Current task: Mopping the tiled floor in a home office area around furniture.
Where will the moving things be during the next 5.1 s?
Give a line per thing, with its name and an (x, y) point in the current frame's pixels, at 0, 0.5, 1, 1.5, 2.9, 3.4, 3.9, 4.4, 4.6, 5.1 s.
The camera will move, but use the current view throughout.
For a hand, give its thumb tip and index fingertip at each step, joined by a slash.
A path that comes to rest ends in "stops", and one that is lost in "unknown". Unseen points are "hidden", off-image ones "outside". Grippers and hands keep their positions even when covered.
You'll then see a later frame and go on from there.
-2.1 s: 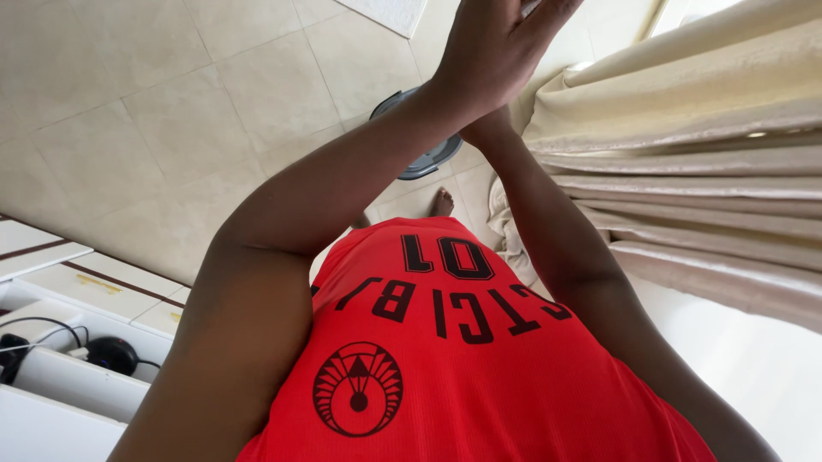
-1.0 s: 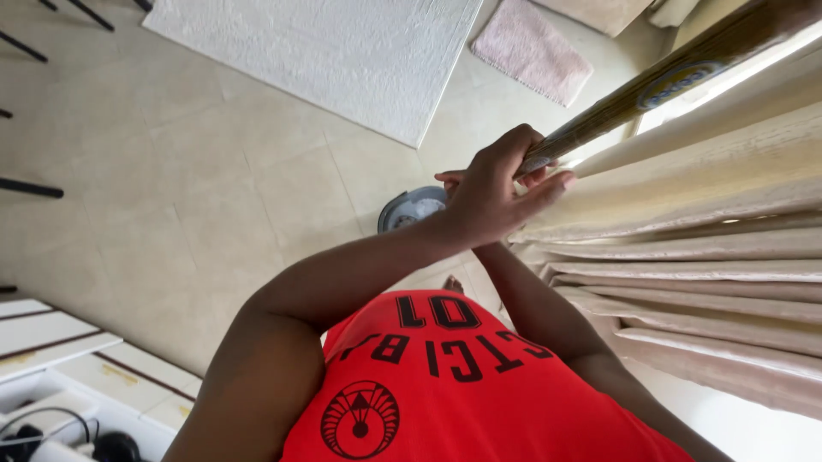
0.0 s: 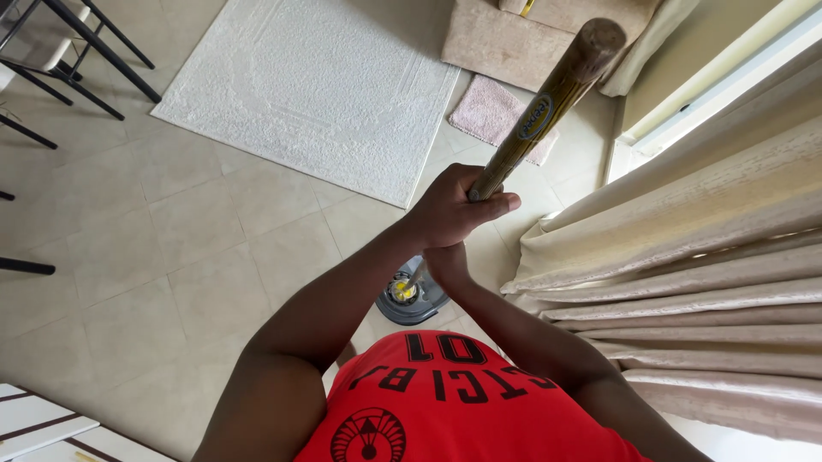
string mop with wooden handle: (492, 180) (504, 216) (514, 193) (532, 198) (441, 183) (458, 167) (491, 178) (445, 164) (432, 139) (424, 177)
left hand: (516, 205)/(484, 212) (525, 256)/(505, 257) (529, 202)/(516, 211) (535, 220)/(533, 221) (466, 183)/(444, 212) (477, 185)/(451, 201) (505, 209)/(476, 212) (480, 178)/(446, 192) (472, 130)/(450, 148) (488, 59)/(469, 97)
right hand: (419, 237)/(424, 224) (447, 233)/(434, 235) (447, 224)/(453, 210) (467, 224)/(467, 211) (402, 232)/(403, 219) (415, 208)/(420, 191) (445, 204)/(452, 194) (414, 212)/(414, 186) (396, 204)/(398, 184) (403, 176)/(403, 179)

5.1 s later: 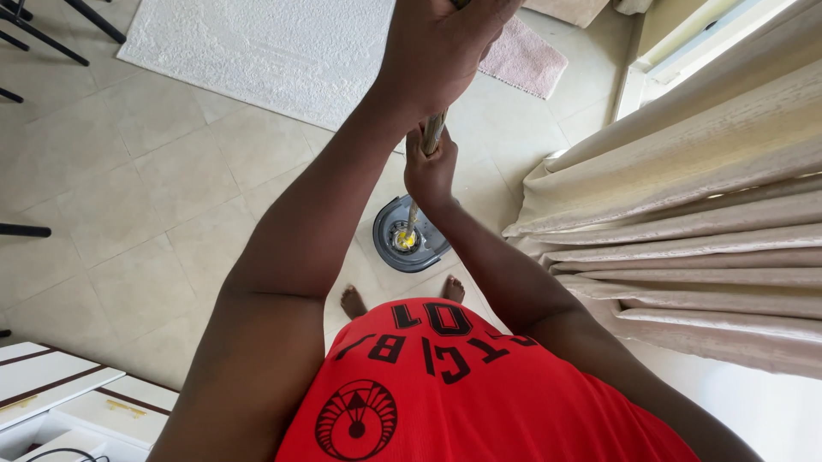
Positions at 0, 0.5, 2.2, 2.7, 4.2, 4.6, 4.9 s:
string mop with wooden handle: (433, 132) (436, 136) (452, 139) (406, 219) (579, 116) (541, 112) (481, 115)
left hand: outside/(490, 36) (521, 3)/(501, 46) unknown
right hand: (408, 129)/(407, 132) (402, 153)/(402, 146) (435, 126)/(428, 121) (412, 161)/(416, 145) (476, 168)/(485, 163) (476, 142)/(472, 136) (466, 121)/(456, 121)

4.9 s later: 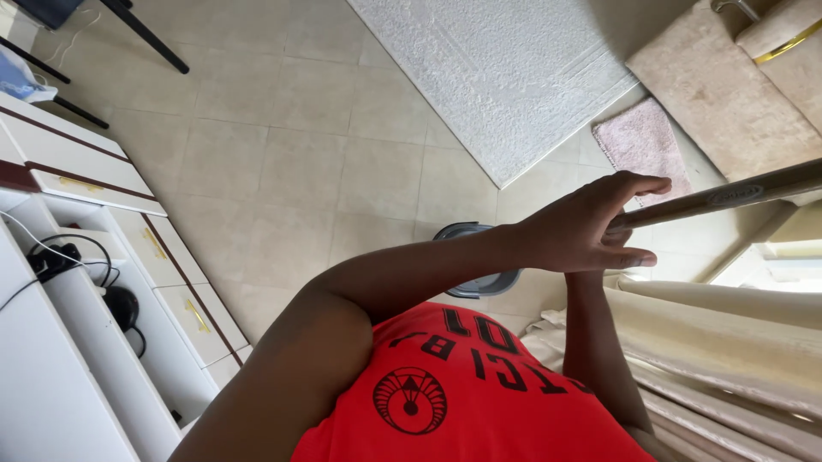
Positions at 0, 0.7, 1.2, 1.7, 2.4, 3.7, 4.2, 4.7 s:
string mop with wooden handle: (636, 218) (561, 193) (428, 75) (404, 42) (333, 39) outside outside outside
left hand: (652, 268)/(666, 183) (479, 235)/(481, 236) (418, 69)/(438, 85) (398, 73)/(401, 78) (384, 80)/(383, 89) (378, 26)/(377, 17) (271, 10)/(266, 2) (299, 2)/(308, 1)
right hand: (619, 214)/(607, 208) (721, 202)/(703, 228) (460, 43)/(460, 61) outside outside/(373, 16) outside outside outside

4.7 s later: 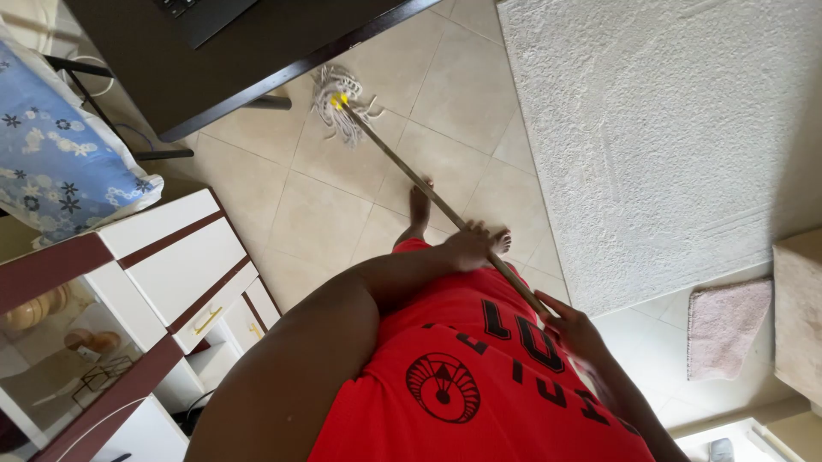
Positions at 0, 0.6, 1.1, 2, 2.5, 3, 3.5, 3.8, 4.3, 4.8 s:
string mop with wooden handle: (437, 200) (391, 173) (425, 208) (512, 210) (508, 165) (507, 117) (505, 126) (550, 223) (539, 127) (534, 203)
left hand: (495, 266)/(501, 242) (453, 232)/(446, 204) (485, 255)/(482, 236) (541, 266)/(545, 244) (533, 242)/(539, 218) (513, 186)/(515, 173) (506, 193)/(509, 173) (561, 297)/(564, 285) (524, 185)/(526, 174) (539, 281)/(537, 271)
right hand: (543, 313)/(534, 296) (495, 277)/(484, 253) (536, 298)/(530, 278) (590, 325)/(591, 305) (582, 304)/(581, 284) (552, 252)/(545, 238) (550, 257)/(539, 246) (608, 383)/(593, 369) (560, 257)/(546, 243) (584, 369)/(572, 356)

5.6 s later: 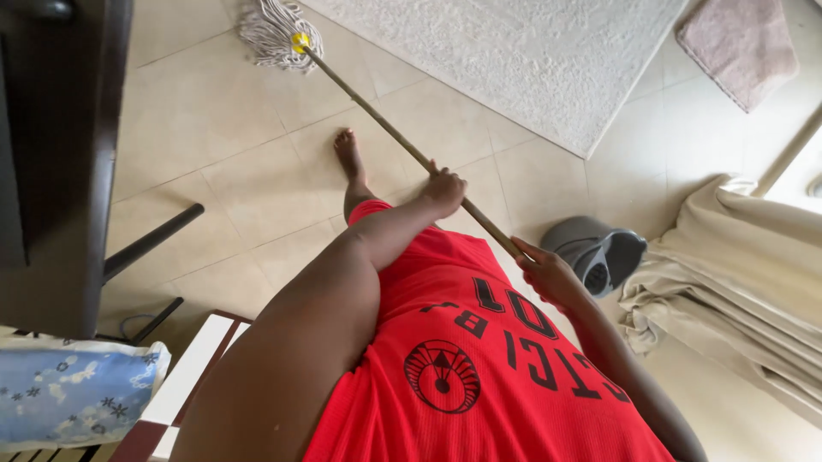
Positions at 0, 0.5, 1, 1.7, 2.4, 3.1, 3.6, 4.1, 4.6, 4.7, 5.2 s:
string mop with wooden handle: (405, 144) (544, 214) (450, 160) (358, 185) (364, 192) (444, 273) (289, 245) (307, 250) (211, 220) (215, 225) (304, 288)
left hand: (457, 192)/(457, 189) (594, 264)/(585, 256) (503, 196)/(501, 188) (424, 238)/(420, 225) (421, 215)/(419, 212) (503, 284)/(498, 277) (359, 248)/(345, 243) (380, 276)/(374, 274) (271, 227)/(263, 219) (279, 233)/(274, 227) (374, 304)/(376, 296)
right hand: (518, 257)/(513, 241) (673, 351)/(673, 320) (570, 270)/(571, 242) (466, 307)/(462, 271) (474, 282)/(471, 256) (573, 375)/(553, 334) (398, 327)/(392, 311) (401, 377)/(402, 344) (291, 318)/(279, 279) (300, 324)/(278, 287) (407, 394)/(398, 359)

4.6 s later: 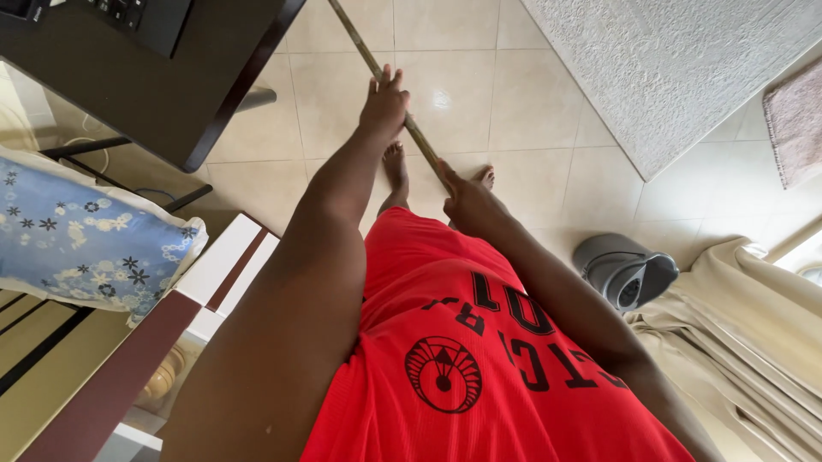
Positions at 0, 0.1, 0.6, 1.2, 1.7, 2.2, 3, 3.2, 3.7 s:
string mop with wooden handle: (379, 77) (375, 85) (443, 186) (345, 142) (500, 260) (425, 226) (320, 249) (323, 260) (356, 294)
left hand: (410, 117)/(403, 105) (409, 128)/(404, 119) (494, 228)/(494, 222) (379, 170)/(378, 168) (533, 293)/(532, 284) (455, 249)/(455, 240) (372, 263)/(372, 257) (382, 273)/(383, 268) (418, 310)/(417, 300)
right hand: (452, 203)/(449, 159) (453, 214)/(445, 167) (565, 309)/(558, 275) (437, 245)/(429, 212) (606, 393)/(603, 359) (506, 349)/(508, 312) (428, 354)/(413, 319) (432, 372)/(414, 334) (464, 393)/(458, 364)

